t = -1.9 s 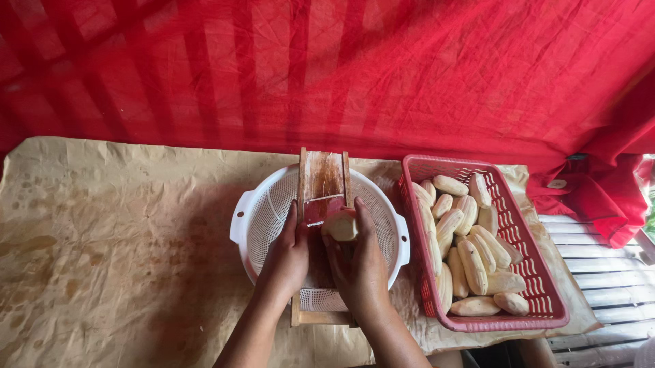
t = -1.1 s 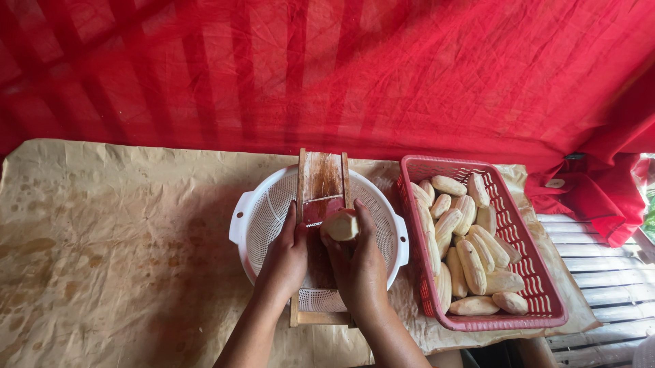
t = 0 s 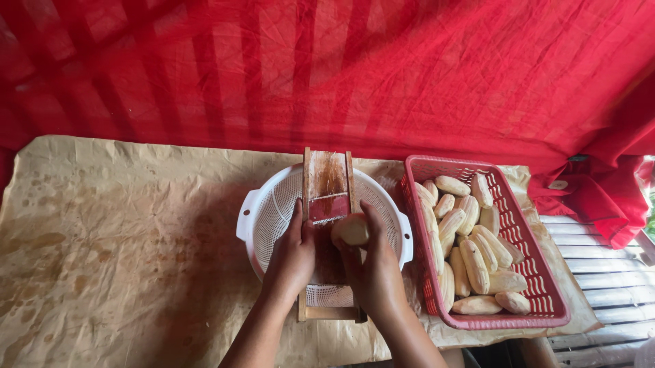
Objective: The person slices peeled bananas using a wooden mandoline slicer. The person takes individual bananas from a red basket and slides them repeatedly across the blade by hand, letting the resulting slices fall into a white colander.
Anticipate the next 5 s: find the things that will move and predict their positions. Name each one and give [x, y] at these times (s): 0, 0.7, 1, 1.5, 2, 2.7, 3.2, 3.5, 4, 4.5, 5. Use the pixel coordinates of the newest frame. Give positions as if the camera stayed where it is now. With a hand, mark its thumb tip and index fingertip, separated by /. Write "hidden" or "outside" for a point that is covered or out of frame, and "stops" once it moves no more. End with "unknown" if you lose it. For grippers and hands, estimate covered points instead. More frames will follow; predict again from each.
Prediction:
peeled banana: [351, 230] [351, 169] [351, 228] [351, 168] [354, 198] [351, 175] [354, 229] [354, 193] [352, 173] [352, 190] [355, 227]
right hand: [342, 243]/[368, 204] [344, 180]/[364, 143] [345, 239]/[367, 202] [341, 176]/[362, 141] [344, 206]/[369, 175] [345, 188]/[368, 158] [348, 238]/[370, 203] [345, 203]/[368, 171] [345, 182]/[369, 152] [343, 197]/[366, 169] [349, 235]/[371, 200]

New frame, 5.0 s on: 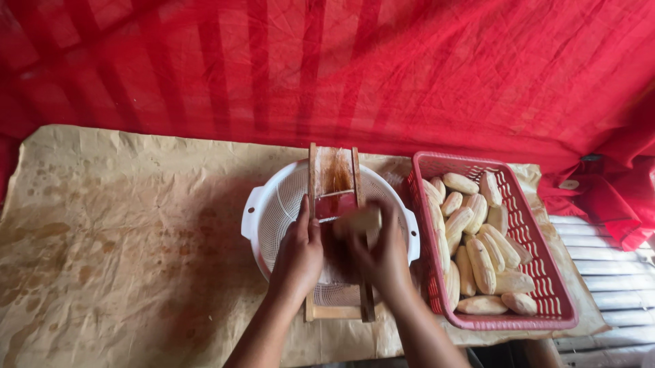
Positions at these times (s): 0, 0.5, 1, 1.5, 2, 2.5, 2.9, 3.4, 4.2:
peeled banana: [357, 223] [349, 244] [356, 234] [356, 182] [351, 174] [355, 172] [358, 240] [349, 244] [354, 192]
right hand: [351, 231]/[373, 196] [344, 255]/[363, 219] [352, 242]/[371, 210] [346, 188]/[370, 163] [343, 180]/[365, 153] [350, 181]/[372, 159] [351, 251]/[372, 221] [344, 257]/[362, 224] [350, 198]/[368, 174]

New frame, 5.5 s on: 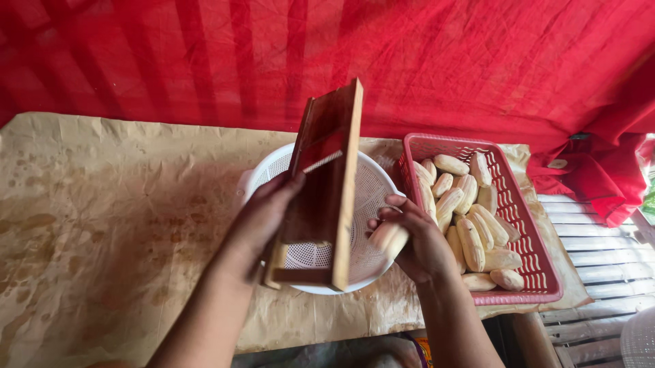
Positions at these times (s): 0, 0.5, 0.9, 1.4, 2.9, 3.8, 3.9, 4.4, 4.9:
wooden mandoline slicer: [320, 186] [335, 211] [332, 213] [333, 219] [334, 224] [330, 219] stops
peeled banana: [389, 237] [382, 282] [378, 278] [341, 211] [340, 203] [331, 168] [330, 169] [336, 165] [338, 189]
left hand: [295, 179]/[308, 175] [324, 226]/[300, 192] [320, 222]/[300, 194] [312, 213]/[297, 189] [313, 217]/[300, 192] [307, 211]/[300, 191] stops
right hand: [396, 212]/[391, 200] [353, 227]/[347, 228] [349, 225]/[346, 232] [344, 210]/[368, 177] [335, 215]/[333, 200] [337, 185]/[334, 166] [329, 176]/[326, 161] [336, 176]/[335, 161] [339, 196]/[336, 180]

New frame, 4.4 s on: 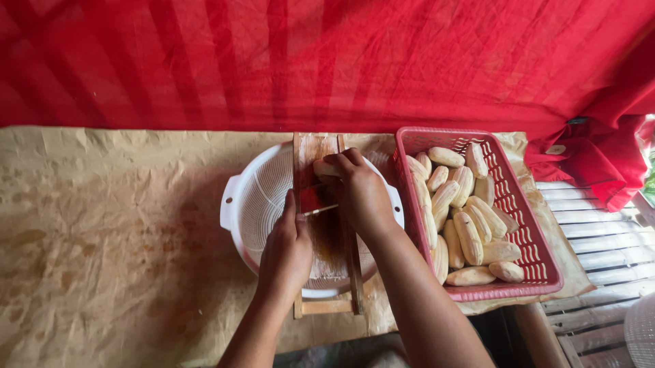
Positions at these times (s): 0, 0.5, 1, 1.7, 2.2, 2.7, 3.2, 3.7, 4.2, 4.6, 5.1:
peeled banana: [327, 168] [331, 192] [335, 229] [331, 174] [328, 185] [336, 213] [329, 252] [335, 247] [333, 219] [327, 169] [329, 171]
left hand: [301, 213]/[289, 190] [301, 216]/[290, 194] [304, 217]/[292, 189] [300, 222]/[288, 198] [301, 220]/[291, 195] [304, 220]/[292, 195] [308, 225]/[288, 196] [311, 224]/[292, 195] [309, 226]/[291, 199] [308, 222]/[291, 194] [305, 223]/[289, 196]
right hand: [329, 179]/[327, 164] [332, 200]/[328, 183] [341, 246]/[326, 219] [332, 188]/[331, 166] [330, 195]/[322, 179] [338, 226]/[324, 206] [335, 270]/[327, 245] [339, 262]/[332, 244] [342, 236]/[339, 208] [332, 179]/[329, 161] [333, 182]/[331, 159]

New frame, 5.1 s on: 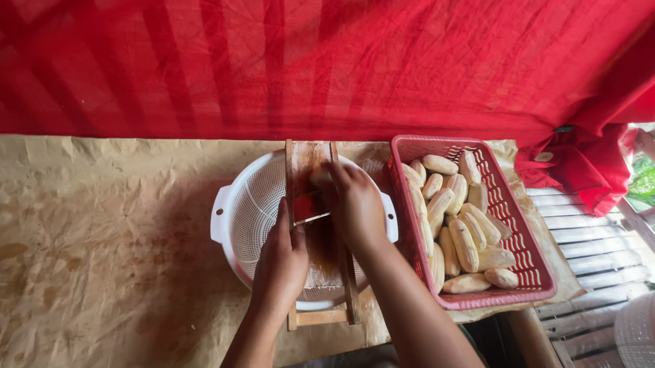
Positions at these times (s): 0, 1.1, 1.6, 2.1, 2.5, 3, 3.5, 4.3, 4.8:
peeled banana: [322, 177] [323, 203] [320, 236] [325, 258] [320, 194] [317, 171] [325, 190] [321, 198] [316, 177]
right hand: [327, 188]/[325, 164] [323, 212]/[323, 196] [327, 252]/[324, 228] [330, 265]/[329, 245] [323, 202]/[325, 183] [322, 174]/[321, 159] [326, 194]/[328, 179] [320, 201]/[324, 185] [315, 180]/[319, 166]

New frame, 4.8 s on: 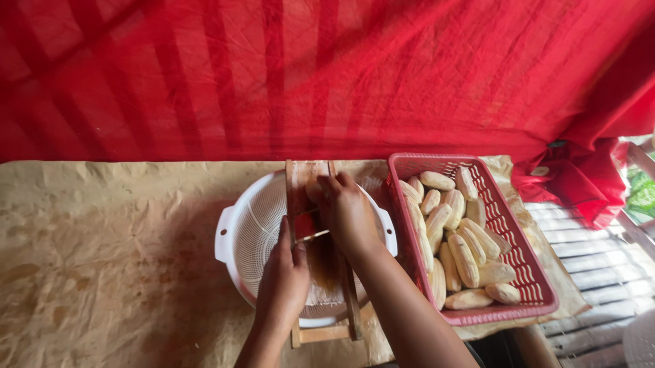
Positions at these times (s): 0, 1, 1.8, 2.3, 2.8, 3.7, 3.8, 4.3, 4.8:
wooden mandoline slicer: [317, 248] [319, 247] [318, 245] [317, 247] [279, 207] [328, 241] stops
peeled banana: [317, 191] [324, 212] [319, 199] [316, 189] [301, 135] [333, 187] [331, 198] [332, 190] [335, 207]
left hand: [303, 241]/[284, 214] [305, 241]/[285, 212] [303, 239]/[283, 212] [302, 241]/[282, 215] [258, 192]/[258, 165] [312, 237]/[296, 211] stops
right hand: [316, 194]/[320, 180] [329, 221]/[328, 201] [322, 207]/[322, 186] [320, 196]/[319, 185] [345, 220]/[342, 207] [340, 201]/[333, 177] [342, 209]/[333, 187] [338, 196]/[335, 177] [344, 214]/[341, 196]

